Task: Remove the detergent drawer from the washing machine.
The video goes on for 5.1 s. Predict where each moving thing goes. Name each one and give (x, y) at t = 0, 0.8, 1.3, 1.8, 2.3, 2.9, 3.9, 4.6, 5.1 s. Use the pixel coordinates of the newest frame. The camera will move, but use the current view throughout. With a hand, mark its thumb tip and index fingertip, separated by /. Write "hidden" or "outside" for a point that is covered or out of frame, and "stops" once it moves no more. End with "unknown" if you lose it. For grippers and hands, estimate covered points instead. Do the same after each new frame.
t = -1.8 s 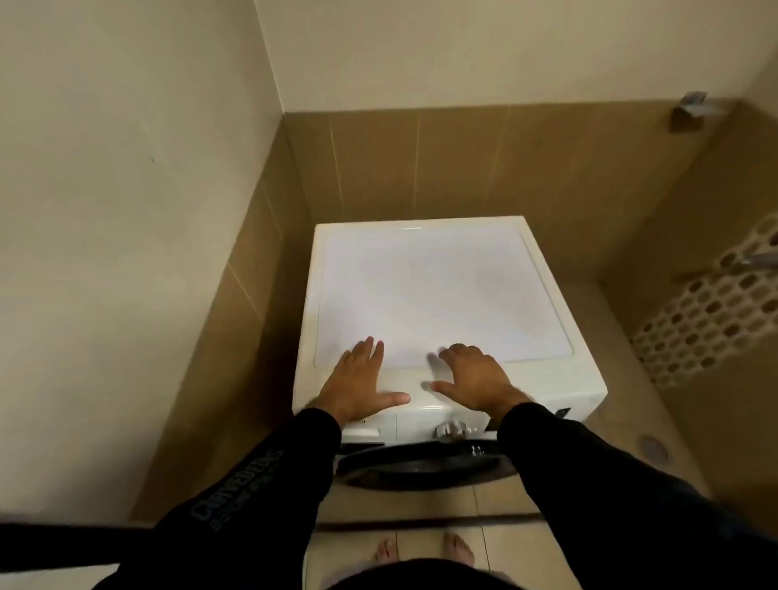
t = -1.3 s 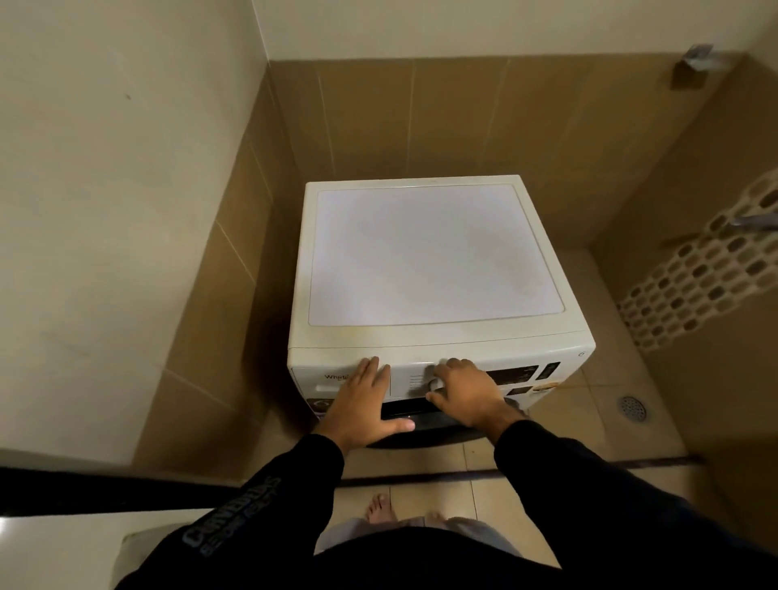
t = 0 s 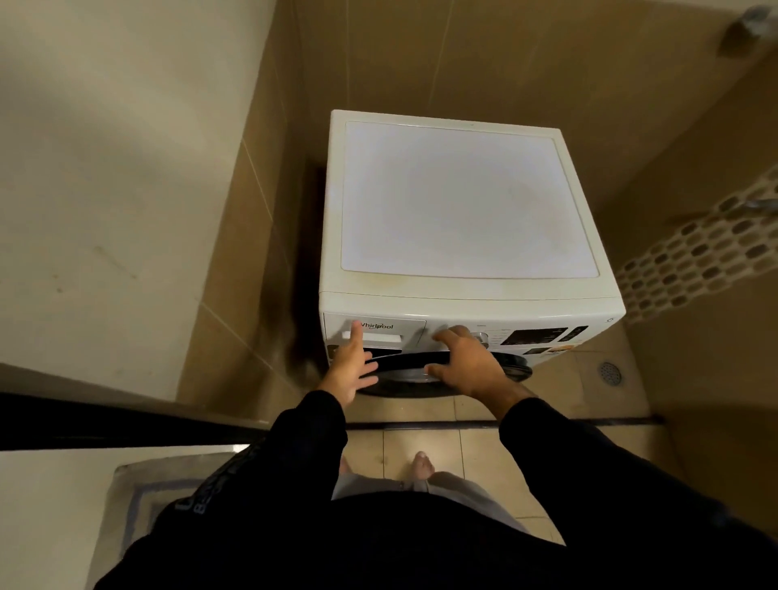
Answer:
white plastic detergent drawer: (376, 333) (383, 331) (383, 334) (373, 345) (377, 358) (376, 366) (374, 363) (376, 367) (372, 400)
left hand: (359, 320)/(361, 338) (351, 297)/(366, 313) (364, 294)/(364, 316) (370, 321)/(369, 342) (380, 354)/(377, 371) (378, 388)/(380, 408) (350, 374)/(337, 340) (346, 390)/(342, 364) (337, 446)/(335, 420)
right hand: (427, 367)/(434, 335) (448, 361)/(431, 288) (459, 353)/(431, 288) (459, 358)/(430, 290) (455, 358)/(431, 290) (440, 379)/(434, 304) (405, 367)/(395, 323) (412, 368)/(399, 335) (409, 434)/(415, 367)

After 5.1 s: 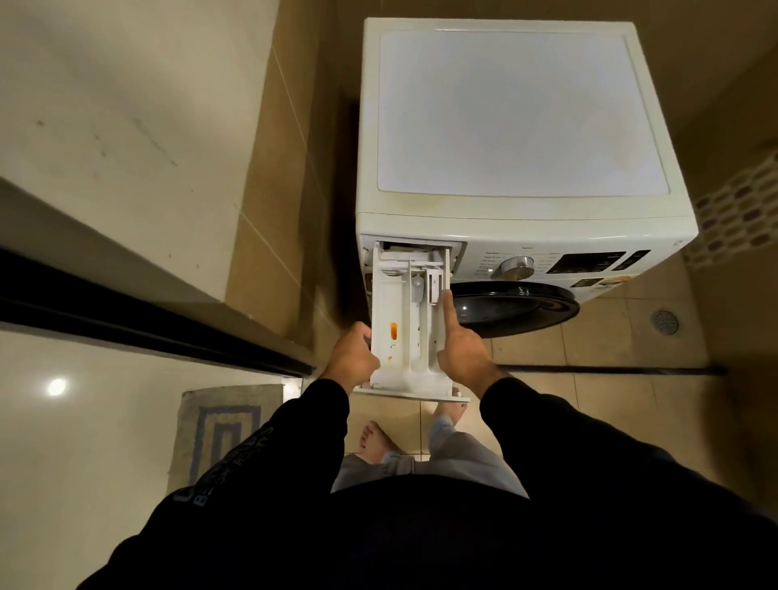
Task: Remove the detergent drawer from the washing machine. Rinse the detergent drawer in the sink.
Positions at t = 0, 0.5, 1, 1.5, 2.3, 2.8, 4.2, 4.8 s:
white plastic detergent drawer: (410, 321) (436, 290) (587, 240) outside outside outside outside outside
left hand: (376, 363)/(374, 339) (400, 311)/(396, 304) (538, 238)/(533, 231) outside outside outside outside outside
right hand: (448, 353)/(454, 288) (475, 320)/(483, 278) (618, 277)/(638, 244) outside outside outside outside outside

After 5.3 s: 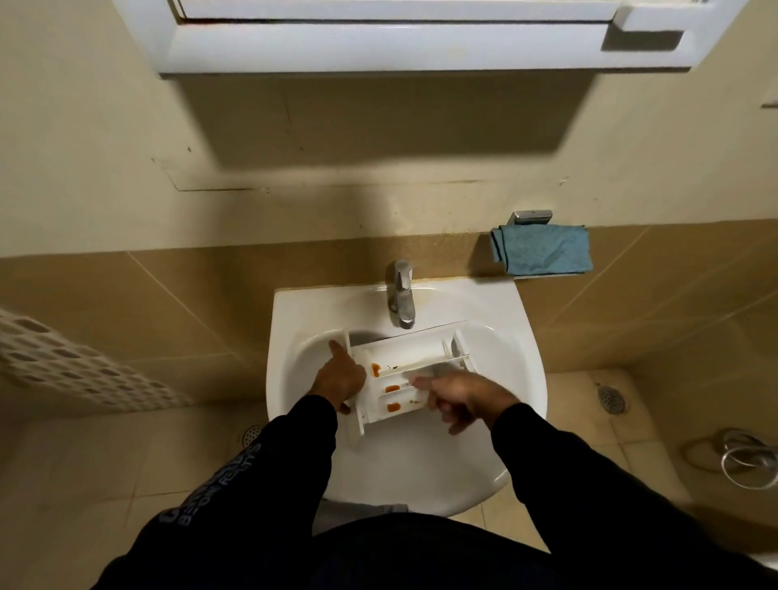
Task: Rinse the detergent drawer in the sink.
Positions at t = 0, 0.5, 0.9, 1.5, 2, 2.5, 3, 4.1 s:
white plastic detergent drawer: (407, 376) (408, 374) (407, 374) (418, 372) (420, 373) (423, 364) (432, 366) (405, 366)
left hand: (358, 366)/(327, 337) (365, 359)/(330, 344) (362, 360)/(345, 342) (365, 354)/(347, 329) (367, 354)/(351, 329) (370, 344)/(355, 322) (375, 347)/(359, 322) (342, 342)/(330, 322)
right hand: (409, 377)/(428, 404) (391, 274)/(406, 283) (401, 278)/(398, 286) (409, 283)/(404, 291) (402, 271)/(403, 288) (424, 310)/(431, 304) (393, 350)/(405, 315) (370, 362)/(380, 324)

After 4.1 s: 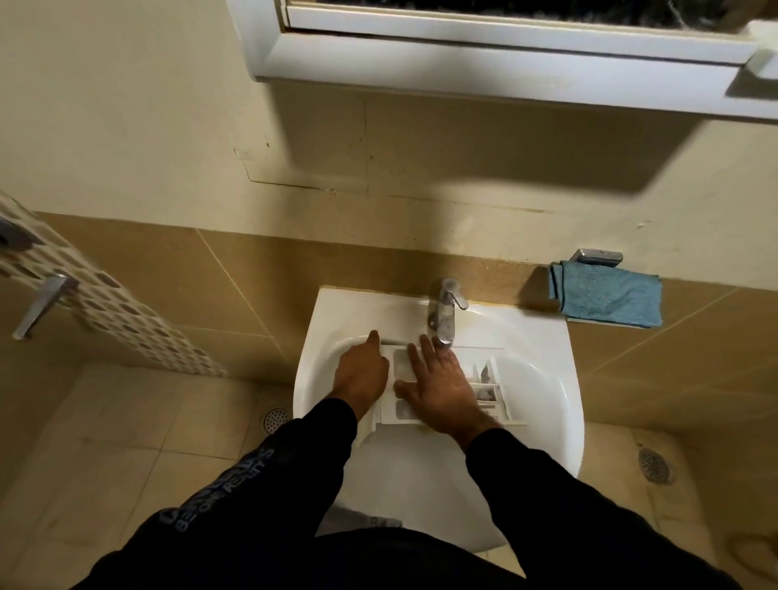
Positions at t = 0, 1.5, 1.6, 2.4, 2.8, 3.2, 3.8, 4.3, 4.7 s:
white plastic detergent drawer: (435, 387) (421, 388) (426, 388) (450, 384) (462, 382) (462, 386) (467, 402) (461, 394) (450, 377)
left hand: (376, 350)/(368, 327) (360, 356)/(349, 329) (364, 358)/(354, 329) (389, 367)/(385, 341) (461, 381)/(440, 341) (462, 389)/(433, 352) (460, 393)/(439, 372) (411, 362)/(399, 350) (398, 364)/(380, 349)
right hand: (401, 376)/(416, 338) (394, 387)/(413, 342) (413, 387)/(423, 344) (449, 406)/(456, 331) (464, 405)/(467, 337) (459, 410)/(470, 343) (456, 428)/(484, 363) (461, 414)/(477, 341) (451, 388)/(455, 315)

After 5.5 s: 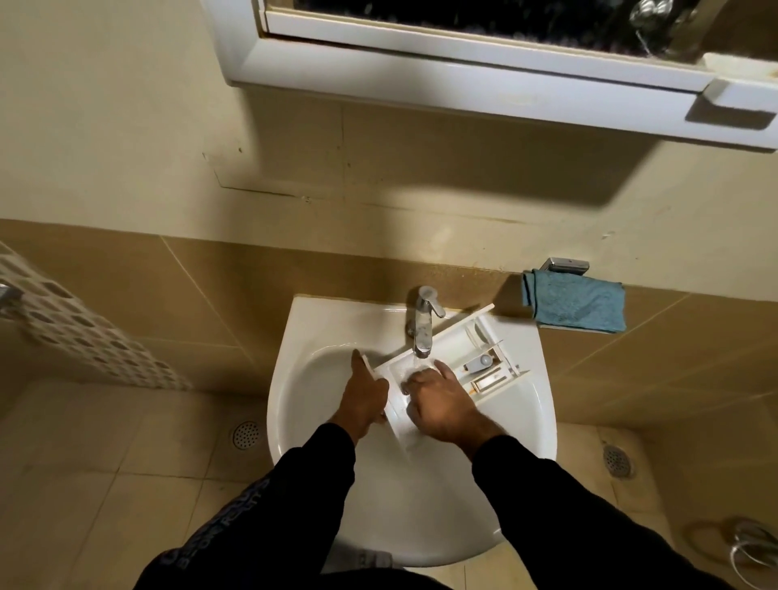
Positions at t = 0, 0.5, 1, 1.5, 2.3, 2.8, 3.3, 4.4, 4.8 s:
white plastic detergent drawer: (446, 375) (439, 382) (423, 392) (403, 401) (410, 392) (390, 394) (382, 399) (396, 431) (405, 413)
left hand: (385, 382)/(354, 347) (377, 384)/(352, 348) (361, 375)/(342, 343) (339, 360)/(327, 332) (366, 337)/(353, 314) (344, 336)/(333, 313) (325, 352)/(307, 349) (381, 363)/(375, 362) (384, 353)/(376, 351)
right hand: (409, 402)/(404, 387) (401, 406)/(409, 391) (388, 406)/(397, 398) (372, 401)/(385, 403) (383, 379)/(386, 390) (422, 398)/(438, 368) (438, 372)/(435, 377) (414, 359)/(417, 366) (437, 350)/(427, 343)

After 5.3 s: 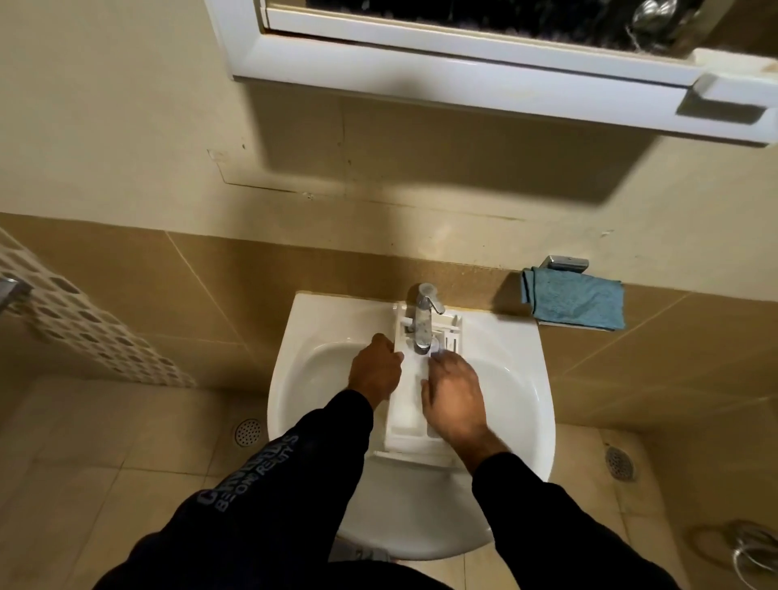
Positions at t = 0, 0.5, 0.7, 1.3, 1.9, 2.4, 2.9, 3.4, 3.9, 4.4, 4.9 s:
white plastic detergent drawer: (421, 392) (404, 387) (409, 387) (413, 387) (409, 380) (408, 387) (414, 413) (428, 415) (414, 394) (411, 386) (407, 380)
left hand: (400, 351)/(390, 351) (387, 339)/(379, 339) (395, 345)/(385, 346) (396, 345)/(387, 347) (385, 346)/(378, 347) (382, 378)/(375, 378) (378, 360)/(370, 374) (375, 357)/(368, 360) (356, 363)/(353, 362) (351, 344)/(347, 350) (338, 355)/(338, 361)
right hand: (427, 385)/(430, 366) (390, 391)/(397, 383) (386, 397)/(399, 380) (397, 397)/(395, 365) (395, 436)/(389, 429) (432, 384)/(443, 389) (436, 395)/(428, 397) (446, 382)/(439, 385) (434, 365)/(432, 366) (454, 379)/(487, 385) (478, 379)/(482, 389)

